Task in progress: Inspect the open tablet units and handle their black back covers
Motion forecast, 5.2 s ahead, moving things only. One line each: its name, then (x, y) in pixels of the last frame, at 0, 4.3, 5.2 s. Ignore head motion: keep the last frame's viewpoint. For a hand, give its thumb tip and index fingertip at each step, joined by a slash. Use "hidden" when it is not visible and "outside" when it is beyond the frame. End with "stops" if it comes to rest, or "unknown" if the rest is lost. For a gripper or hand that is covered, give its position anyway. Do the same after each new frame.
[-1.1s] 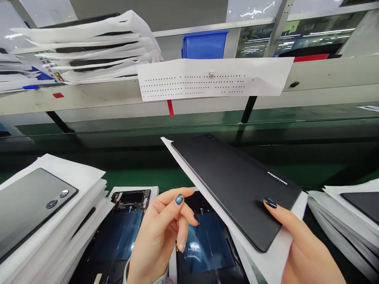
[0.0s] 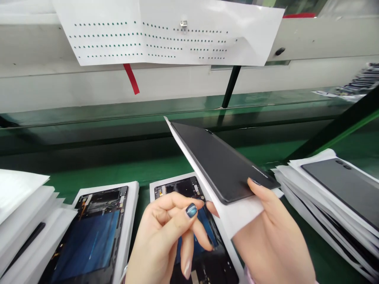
black tablet back cover: (220, 163) (232, 153) (238, 162)
white foam protective sheet: (216, 178) (225, 169) (223, 179)
left hand: (197, 201)/(203, 208) (197, 207)/(197, 197) (209, 216)/(210, 200)
right hand: (242, 182)/(232, 160) (253, 180)/(239, 166) (253, 190)/(241, 166)

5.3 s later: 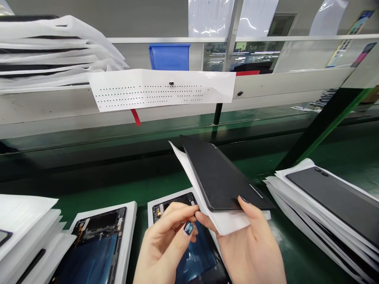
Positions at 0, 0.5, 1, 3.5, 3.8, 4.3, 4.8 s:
black tablet back cover: (220, 176) (221, 178) (216, 178) (206, 187) (200, 187) (178, 208) (175, 205)
white foam protective sheet: (210, 192) (212, 195) (208, 198) (204, 215) (200, 212) (177, 222) (179, 219)
left hand: (196, 221)/(198, 210) (196, 219)/(190, 209) (177, 208)/(176, 196) (156, 224)/(162, 235) (156, 215)/(157, 262) (156, 201)/(165, 204) (136, 211)/(153, 203)
right hand: (233, 199)/(224, 179) (235, 203)/(232, 190) (235, 193)/(227, 192) (213, 206)/(217, 208) (215, 200)/(205, 187) (189, 238)/(188, 210) (220, 173)/(204, 172)

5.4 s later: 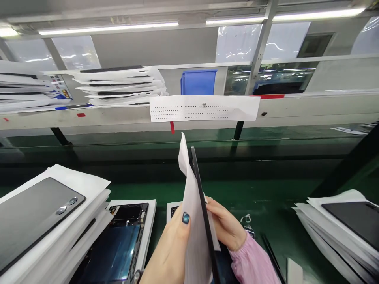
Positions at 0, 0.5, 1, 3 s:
black tablet back cover: (205, 215) (202, 213) (203, 192) (181, 231)
white foam protective sheet: (194, 215) (190, 207) (188, 184) (184, 228)
left hand: (189, 207)/(205, 216) (197, 217)/(209, 214) unknown
right hand: (201, 204)/(195, 200) (206, 202)/(199, 194) (218, 192)/(214, 180) (236, 205)/(241, 200)

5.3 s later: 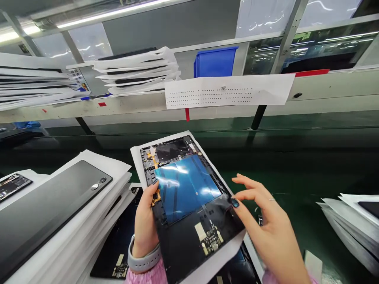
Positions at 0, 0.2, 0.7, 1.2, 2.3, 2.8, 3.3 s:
black tablet back cover: (187, 201) (193, 203) (200, 204) (204, 207) (204, 208) (226, 226) (236, 225)
white foam protective sheet: (185, 201) (187, 205) (196, 204) (202, 209) (205, 211) (220, 224) (233, 224)
left hand: (163, 182)/(159, 181) (162, 185)/(160, 184) (161, 176)/(178, 170) (165, 174)/(177, 164) unknown
right hand: (231, 201)/(230, 204) (233, 192)/(231, 193) (233, 192)/(229, 202) (239, 191)/(243, 168) (240, 201)/(240, 191) (248, 190)/(255, 199) (257, 191)/(274, 213)

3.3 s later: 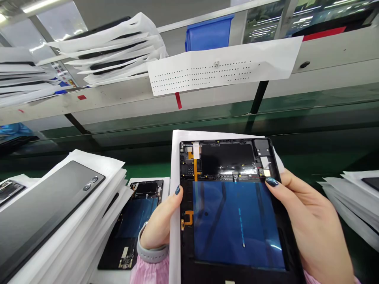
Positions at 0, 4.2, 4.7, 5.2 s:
black tablet back cover: (236, 217) (264, 231) (262, 234) (261, 227)
white foam protective sheet: (232, 215) (264, 228) (264, 230) (262, 225)
left hand: (179, 185)/(192, 179) (203, 219)/(193, 189) (206, 217)/(194, 189) (195, 218)/(195, 187)

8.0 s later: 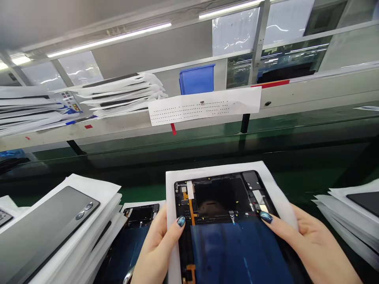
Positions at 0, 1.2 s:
black tablet back cover: (234, 245) (208, 239)
white foam protective sheet: (234, 241) (206, 237)
left hand: (182, 213)/(182, 196) (166, 201)/(166, 191)
right hand: (250, 215)/(246, 200) (235, 216)/(263, 239)

